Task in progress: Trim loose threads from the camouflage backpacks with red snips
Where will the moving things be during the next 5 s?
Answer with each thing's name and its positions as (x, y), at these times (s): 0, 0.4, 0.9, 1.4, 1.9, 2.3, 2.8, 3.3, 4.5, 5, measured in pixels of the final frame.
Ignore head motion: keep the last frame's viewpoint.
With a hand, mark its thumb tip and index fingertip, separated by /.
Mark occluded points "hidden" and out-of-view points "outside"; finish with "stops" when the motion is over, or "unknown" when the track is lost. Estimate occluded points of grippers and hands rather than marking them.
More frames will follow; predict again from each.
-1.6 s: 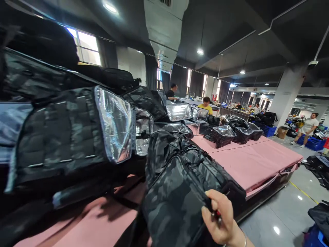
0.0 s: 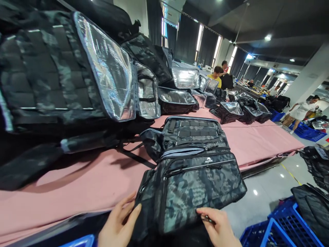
camouflage backpack: (193, 175) (185, 176) (188, 177) (189, 179) (188, 178) (189, 178) (186, 180) (187, 180) (186, 179) (188, 176)
red thread snips: (208, 220) (239, 188) (236, 197) (235, 202) (235, 203) (215, 179) (198, 157) (198, 158) (198, 170) (206, 179)
left hand: (140, 207)/(134, 197) (127, 207)/(125, 198) (153, 164)/(151, 167) (177, 168)/(176, 171) (186, 162)/(186, 160) (186, 164)/(186, 162) (186, 164)/(186, 161) (191, 161)/(189, 163) (189, 159)/(185, 162) (186, 157)/(183, 159)
right hand: (206, 219)/(200, 211) (236, 186)/(234, 184) (234, 196)/(234, 192) (234, 204)/(234, 198) (234, 202)/(233, 197) (212, 176)/(209, 175) (196, 158)/(198, 160) (195, 158)/(198, 158) (197, 172)/(199, 172) (205, 178)/(206, 177)

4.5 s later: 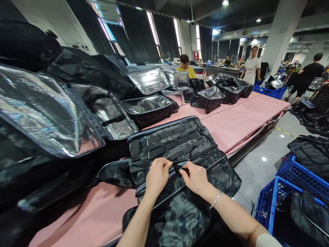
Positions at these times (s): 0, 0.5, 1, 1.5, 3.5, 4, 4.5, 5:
camouflage backpack: (180, 180) (179, 177) (175, 169) (167, 173) (160, 172) (170, 152) (183, 151) (184, 159)
red thread snips: (183, 169) (192, 174) (244, 169) (231, 179) (235, 166) (234, 136) (236, 135) (238, 143)
left hand: (170, 163)/(169, 167) (162, 163)/(163, 165) unknown
right hand: (182, 171)/(185, 170) (190, 175)/(192, 173) (243, 164)/(241, 168) (225, 181)/(228, 183) (230, 164)/(227, 166) (224, 137)/(223, 129) (227, 137)/(227, 129) (229, 144)/(229, 136)

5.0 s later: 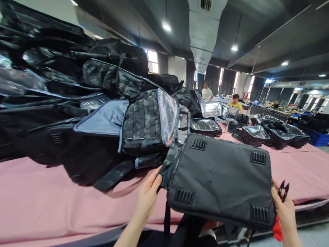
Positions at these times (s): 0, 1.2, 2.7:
camouflage backpack: (220, 180) (209, 180) (208, 182)
red thread snips: (283, 193) (259, 234) (189, 212)
left hand: (161, 176)/(162, 166) (175, 203)/(176, 200) (175, 205)/(175, 205)
right hand: (272, 187)/(272, 179) (249, 229)/(248, 226) (192, 211)/(184, 225)

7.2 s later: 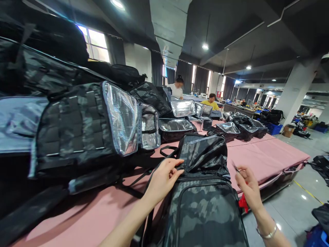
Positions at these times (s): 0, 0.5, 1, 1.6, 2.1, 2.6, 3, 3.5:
red thread snips: (240, 173) (200, 171) (201, 171) (211, 154) (204, 148) (201, 150) (198, 150) (195, 150)
left hand: (182, 170)/(184, 163) (183, 167)/(180, 172) (180, 168)/(178, 174) (189, 168)/(189, 151) (191, 154)/(190, 153) (189, 143)/(187, 146) stops
right hand: (238, 175)/(237, 169) (196, 174)/(199, 170) (196, 173)/(198, 171) (205, 157)/(207, 155) (200, 148)/(202, 149) (197, 150)/(199, 150) (195, 151)/(198, 149) (193, 152)/(196, 150)

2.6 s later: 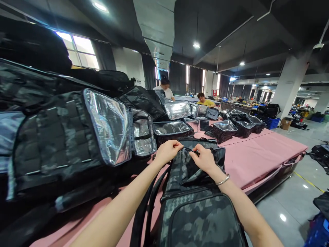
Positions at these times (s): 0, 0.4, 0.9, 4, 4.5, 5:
camouflage backpack: (195, 193) (195, 193) (194, 194) (160, 186) (161, 189) (159, 198)
red thread snips: (195, 152) (192, 153) (188, 153) (194, 161) (199, 160) (212, 167)
right hand: (191, 154)/(194, 152) (189, 155)/(192, 152) (186, 155)/(190, 153) (193, 163)/(193, 161) (196, 162)/(195, 160) (212, 170)/(211, 168)

